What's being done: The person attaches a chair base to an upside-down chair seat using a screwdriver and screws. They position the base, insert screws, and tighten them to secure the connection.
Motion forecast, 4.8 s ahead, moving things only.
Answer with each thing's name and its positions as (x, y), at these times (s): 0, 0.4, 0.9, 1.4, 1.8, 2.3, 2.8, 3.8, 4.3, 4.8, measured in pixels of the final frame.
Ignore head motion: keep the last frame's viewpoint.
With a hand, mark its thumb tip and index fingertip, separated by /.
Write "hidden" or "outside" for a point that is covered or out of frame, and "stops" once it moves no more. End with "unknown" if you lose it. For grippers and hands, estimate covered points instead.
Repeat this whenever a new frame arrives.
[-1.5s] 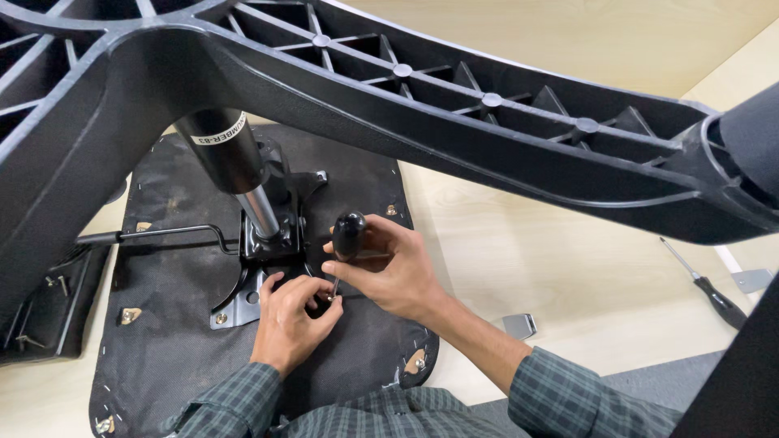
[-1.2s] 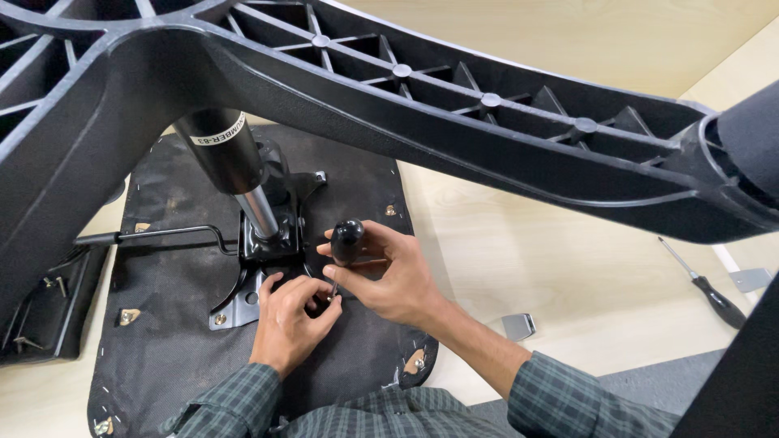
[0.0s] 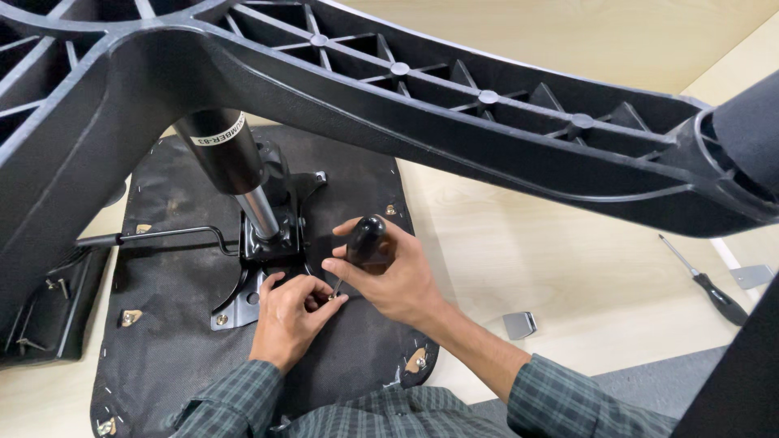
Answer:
black-handled screwdriver: (360, 247) (362, 241) (349, 240) (345, 239) (338, 251) (341, 243) (334, 247) (336, 263) (336, 262) (320, 263)
left hand: (342, 302)/(325, 301) (341, 309)/(332, 295) (339, 301)/(326, 300) (335, 308)/(328, 303) (331, 307)/(323, 300) (337, 303)/(322, 303) (339, 304)/(322, 301) (334, 309)/(328, 299) (342, 305)/(342, 282) (340, 304)/(333, 293)
right hand: (330, 268)/(342, 237) (349, 262)/(342, 227) (337, 265)/(335, 228) (335, 270)/(339, 242) (324, 281)/(318, 248) (327, 275)/(333, 250) (325, 279)/(329, 255) (323, 287)/(316, 264) (318, 286)/(323, 267) (313, 289)/(318, 272)

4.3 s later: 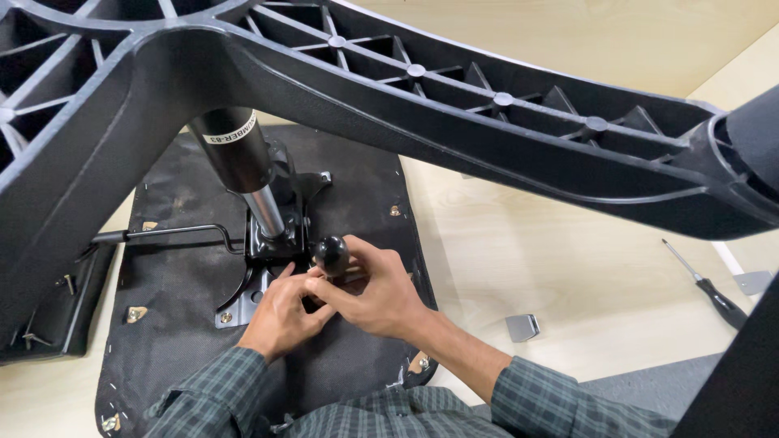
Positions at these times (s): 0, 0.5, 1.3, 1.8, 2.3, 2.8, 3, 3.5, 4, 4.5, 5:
black-handled screwdriver: (331, 260) (315, 262) (324, 257) (291, 260) (302, 257) (324, 263) (322, 259) (323, 247) (311, 261) (321, 250) (319, 258)
left hand: (337, 303)/(337, 280) (336, 303)/(328, 292) (332, 311)/(337, 292) (333, 302)/(323, 281) (333, 308)/(321, 295) (333, 300)/(323, 286) (334, 306)/(327, 292) stops

